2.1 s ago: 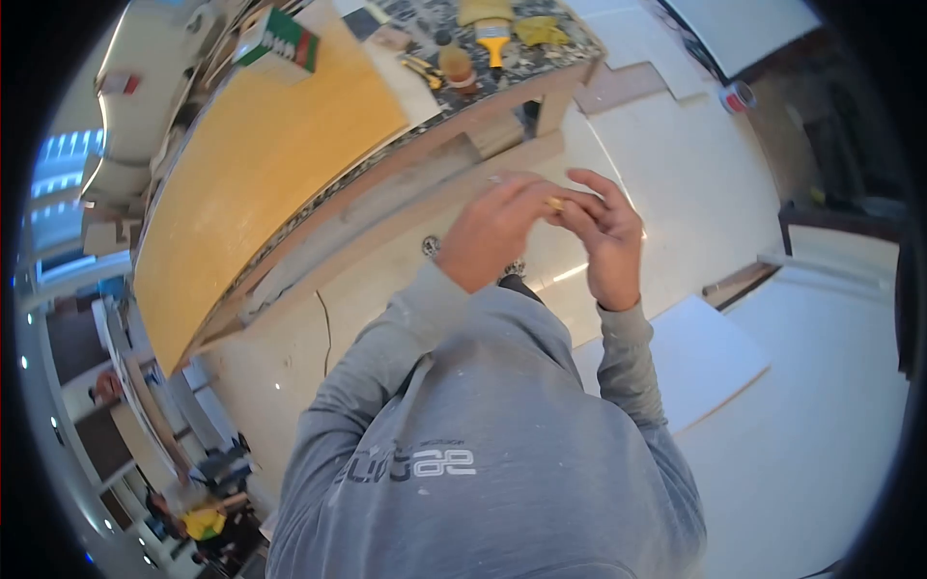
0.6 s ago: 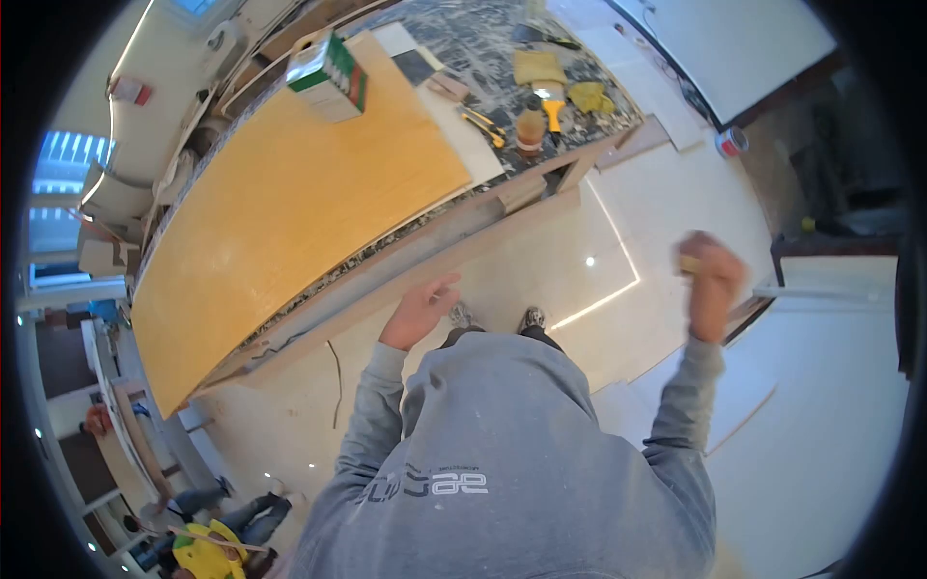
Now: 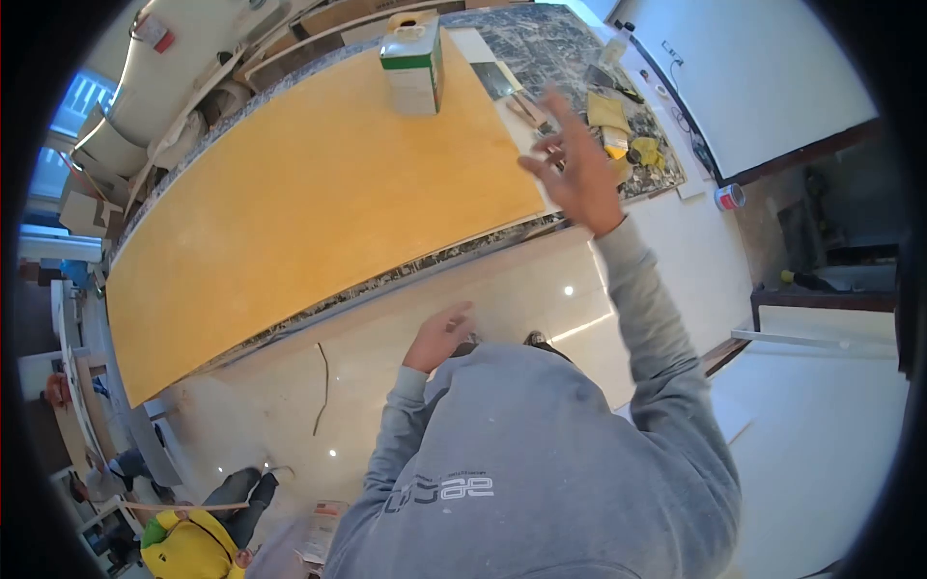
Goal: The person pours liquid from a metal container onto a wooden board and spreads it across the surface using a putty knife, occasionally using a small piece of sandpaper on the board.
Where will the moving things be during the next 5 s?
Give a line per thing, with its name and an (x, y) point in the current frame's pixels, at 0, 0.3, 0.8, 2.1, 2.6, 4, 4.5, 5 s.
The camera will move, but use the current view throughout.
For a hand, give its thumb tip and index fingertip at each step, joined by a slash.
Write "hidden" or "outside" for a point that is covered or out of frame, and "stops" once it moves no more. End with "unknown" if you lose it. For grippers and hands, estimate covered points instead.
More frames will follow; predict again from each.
green and white metal can: (413, 64) (413, 64) (413, 64) (380, 58) (377, 76) (368, 93) (355, 23) outside
wide metal scraper with pale handle: (495, 78) (495, 78) (495, 78) (495, 78) (495, 78) (638, 28) (706, 97) (716, 129)
left hand: (470, 322)/(468, 307) (419, 323)/(423, 334) (441, 264)/(449, 275) (414, 59)/(382, 11) (417, 66)/(372, 28) (386, 95)/(363, 35) (371, 16)/outside outside
right hand: (538, 151)/(553, 105) (532, 178)/(528, 187) (589, 154)/(590, 174) (648, 134)/(648, 134) (610, 84)/(610, 83) (663, 30)/(654, 19) (715, 101)/(715, 92) (725, 133)/(727, 128)

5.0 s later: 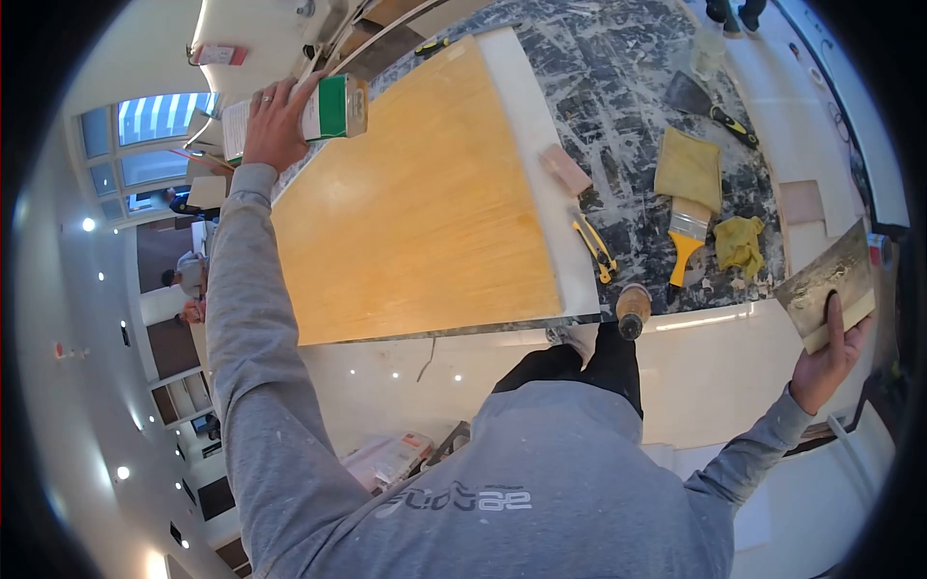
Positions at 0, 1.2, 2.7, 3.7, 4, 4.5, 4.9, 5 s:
green and white metal can: (301, 116) (266, 84) (254, 67) (258, 88) (267, 98) (252, 104) (198, 140) (196, 138)
wide metal scraper with pale handle: (829, 287) (827, 292) (824, 292) (763, 457) (668, 497) (516, 351) (477, 285) (480, 280)
left hand: (304, 126)/(319, 70) (273, 87)/(311, 38) (252, 74)/(305, 21) (261, 89)/(294, 52) (281, 120)/(295, 71) (252, 116)/(271, 71) (195, 130)/(193, 79) (189, 131)/(188, 79)
right hand: (837, 305)/(853, 283) (834, 312)/(844, 293) (811, 318)/(831, 297) (755, 449)/(782, 461) (677, 511)/(698, 508) (541, 366)/(585, 364) (503, 294)/(528, 271) (506, 289)/(530, 265)

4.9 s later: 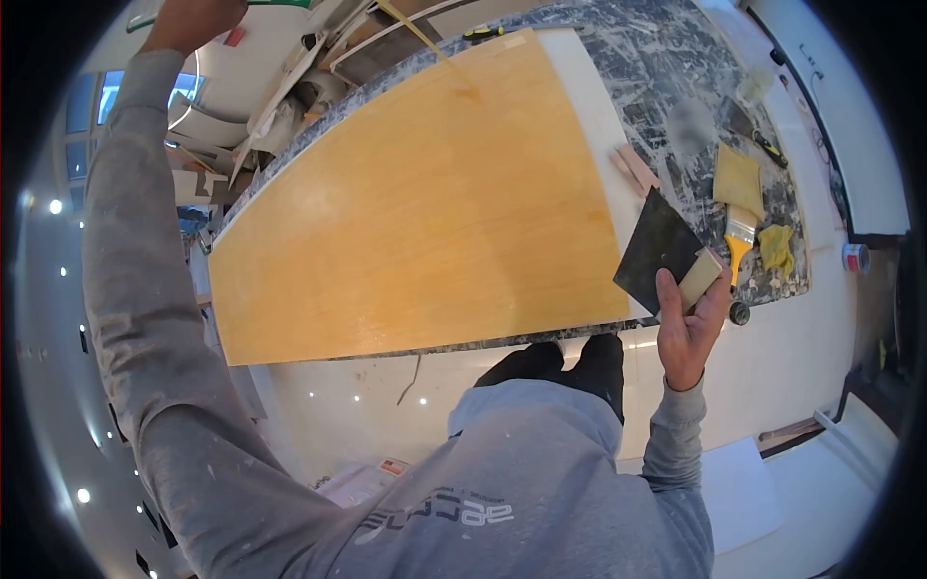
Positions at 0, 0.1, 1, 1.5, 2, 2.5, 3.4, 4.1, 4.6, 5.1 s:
green and white metal can: (268, 3) outside (338, 108) (319, 85) (333, 36) (337, 15) (333, 87) (344, 236) (355, 223) (363, 208)
wide metal scraper with pale handle: (668, 258) (668, 254) (458, 122) (463, 117) (492, 73) (486, 59) (508, 77) (458, 93) (515, 184) (546, 91)
left hand: outside outside (321, 131)/(353, 52) (333, 109)/(375, 34) (348, 43)/outside (353, 35)/outside (313, 108)/(318, 21) (287, 195)/(307, 189) (313, 195)/(342, 167) (361, 228)/(328, 149)
right hand: (666, 275)/(694, 251) (667, 270)/(693, 245) (492, 152)/(474, 131) (495, 139)/(479, 118) (519, 93)/(503, 74) (504, 77)/(492, 62) (527, 85)/(515, 72) (498, 97)/(471, 84) (520, 175)/(507, 170) (550, 80)/(541, 76)

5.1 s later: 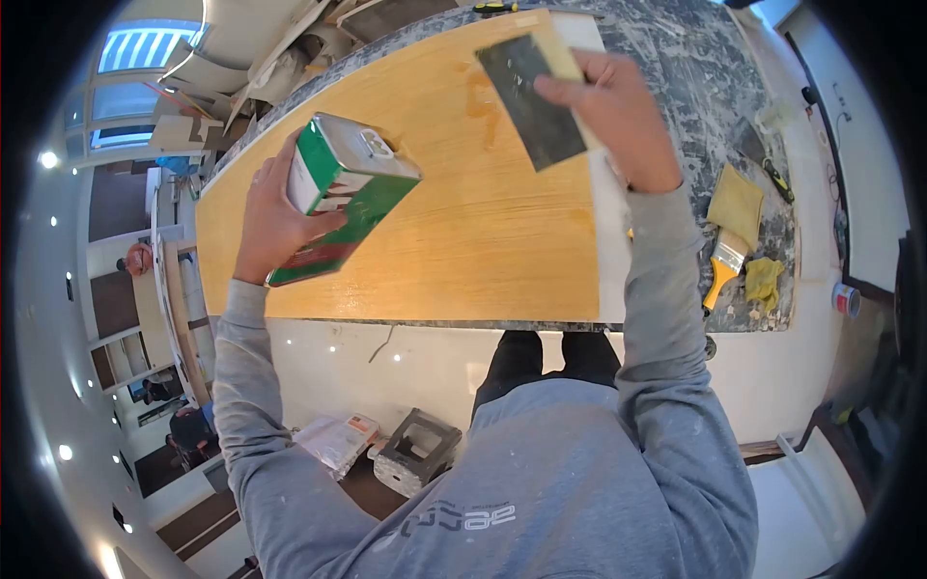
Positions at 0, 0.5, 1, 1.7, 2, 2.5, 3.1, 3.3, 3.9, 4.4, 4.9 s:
green and white metal can: (336, 195) (305, 233) (337, 394) (399, 419) (388, 405) (384, 392) (392, 398) (383, 391) (380, 385) stops
wide metal scraper with pale handle: (537, 96) (490, 25) (514, 126) (480, 86) (396, 73) (482, 96) (451, 115) (431, 129) (445, 164) (522, 42) outside
left hand: (333, 215)/(305, 132) (313, 265)/(271, 198) (340, 405)/(310, 409) (389, 418)/(394, 431) (379, 405)/(383, 418) (375, 391)/(380, 403) (386, 395)/(382, 416) (378, 387)/(375, 408) (377, 385)/(370, 401) (375, 381)/(365, 399) (375, 385)/(361, 398)
right hand: (543, 86)/(535, 78) (506, 34)/(515, 21) (513, 123)/(516, 112) (463, 62)/(481, 64) (404, 71)/(402, 61) (486, 95)/(488, 86) (471, 122)/(459, 117) (438, 142)/(435, 127) (438, 141)/(448, 146) (503, 17)/(508, 22) outside

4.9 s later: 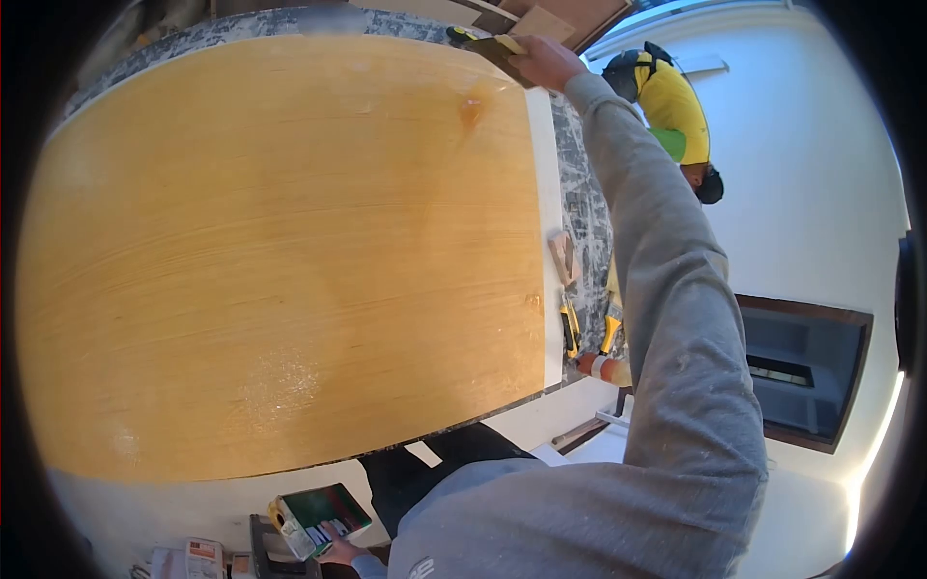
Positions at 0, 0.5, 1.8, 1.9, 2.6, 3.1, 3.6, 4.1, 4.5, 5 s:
wide metal scraper with pale handle: (498, 54) (472, 179) (452, 60) (488, 53) (517, 137) (420, 74) (398, 41) (493, 54) (505, 81) (508, 76)
right hand: (511, 56)/(503, 40) (514, 185)/(498, 171) (448, 46)/(456, 42) (484, 48)/(490, 41) (523, 113)/(527, 124) (406, 54)/(417, 55) (433, 33)/(406, 30) (523, 58)/(489, 52) (540, 90)/(515, 75) (498, 64)/(494, 51)

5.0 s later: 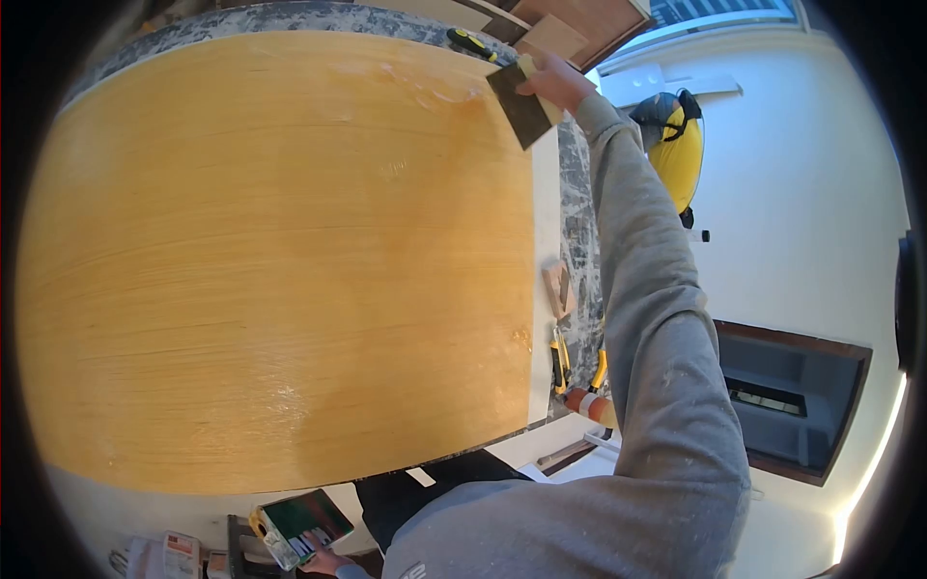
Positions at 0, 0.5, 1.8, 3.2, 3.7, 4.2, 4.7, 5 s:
wide metal scraper with pale handle: (524, 101) (542, 112) (509, 125) (528, 131) (536, 101) (531, 126) (522, 103) (520, 89)
right hand: (515, 88)/(512, 75) (545, 95)/(548, 99) (510, 112)/(511, 103) (543, 136)/(541, 128) (546, 111)/(547, 105) (541, 127)/(535, 117) (539, 117)/(534, 111) (533, 105)/(530, 101)

